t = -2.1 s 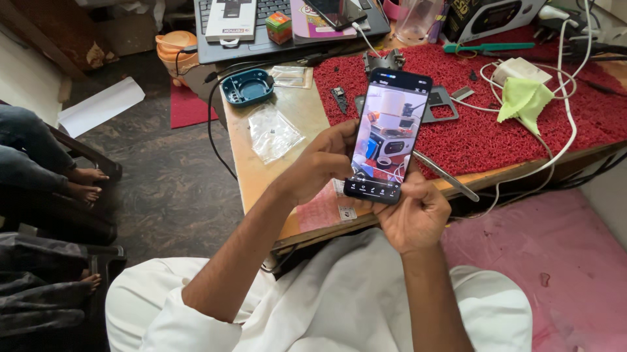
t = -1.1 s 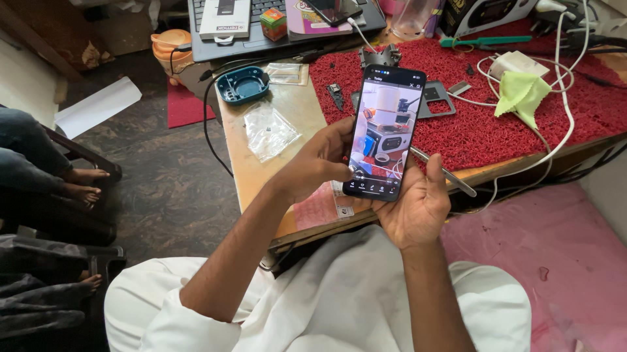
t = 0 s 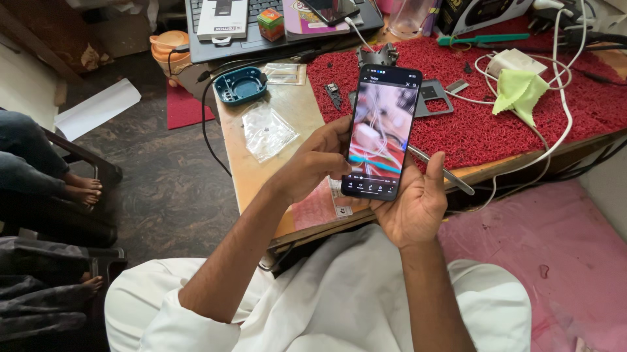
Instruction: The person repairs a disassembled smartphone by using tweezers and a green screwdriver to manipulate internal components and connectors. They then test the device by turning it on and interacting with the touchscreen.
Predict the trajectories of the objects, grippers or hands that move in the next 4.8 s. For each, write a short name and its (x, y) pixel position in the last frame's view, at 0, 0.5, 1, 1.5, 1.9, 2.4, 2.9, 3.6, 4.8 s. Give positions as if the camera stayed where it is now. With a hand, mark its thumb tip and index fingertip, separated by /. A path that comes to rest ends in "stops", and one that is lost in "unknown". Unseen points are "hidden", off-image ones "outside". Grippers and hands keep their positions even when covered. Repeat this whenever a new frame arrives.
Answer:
smartphone with back cover removed: (382, 132) (381, 133) (401, 129) (351, 155) (275, 227) (260, 259) (260, 260) (257, 267) (251, 266)
left hand: (346, 168)/(372, 127) (345, 167)/(373, 125) (307, 118)/(322, 98) (341, 223)/(315, 160) (281, 280)/(282, 177) (228, 292)/(284, 192) (238, 297)/(290, 191) (235, 305)/(291, 197) (236, 312)/(287, 198)
right hand: (447, 157)/(379, 133) (448, 155)/(377, 133) (434, 156)/(385, 134) (386, 198)/(362, 158) (316, 289)/(364, 202) outside/(353, 285) outside/(344, 286) outside/(336, 301) outside/(338, 300)

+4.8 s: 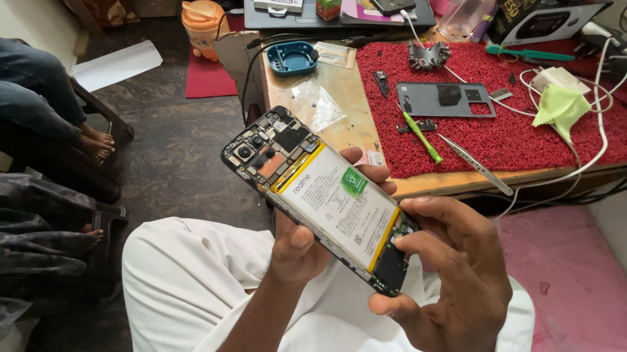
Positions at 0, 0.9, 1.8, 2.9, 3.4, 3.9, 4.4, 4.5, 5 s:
smartphone with back cover removed: (321, 198) (321, 199) (270, 213) (323, 200) (313, 200) stops
left hand: (308, 233)/(350, 150) (309, 235)/(352, 152) (288, 236)/(360, 159) (282, 210)/(353, 154) (276, 208)/(344, 154) (277, 204)/(343, 156) stops
right hand: (368, 308)/(402, 239) (372, 312)/(404, 242) (352, 286)/(395, 240) (343, 319)/(390, 250) (335, 320)/(380, 248) (340, 314)/(376, 246) (336, 314)/(373, 244) (335, 315)/(373, 247) (332, 306)/(375, 244)

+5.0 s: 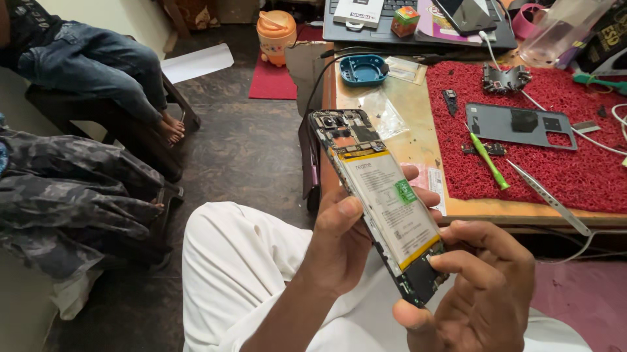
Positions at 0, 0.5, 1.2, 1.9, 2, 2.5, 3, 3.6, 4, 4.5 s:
smartphone with back cover removed: (380, 203) (379, 200) (388, 203) (399, 205) (400, 206) (401, 205) (404, 204) (355, 182) (341, 174) (364, 175)
left hand: (354, 200)/(410, 168) (352, 201)/(377, 149) (358, 200)/(376, 144) (345, 193)/(428, 183) (347, 192)/(430, 181) (348, 193)/(431, 183) (348, 192)/(432, 185) (323, 187)/(377, 150) (330, 191)/(358, 149) (370, 204)/(376, 159)
right hand: (395, 306)/(439, 256) (395, 306)/(439, 253) (394, 306)/(466, 266) (362, 280)/(439, 251) (364, 281)/(437, 251) (365, 276)/(438, 249) (371, 278)/(435, 249) (367, 260)/(409, 219) (374, 247)/(401, 212) (394, 248)/(409, 221)

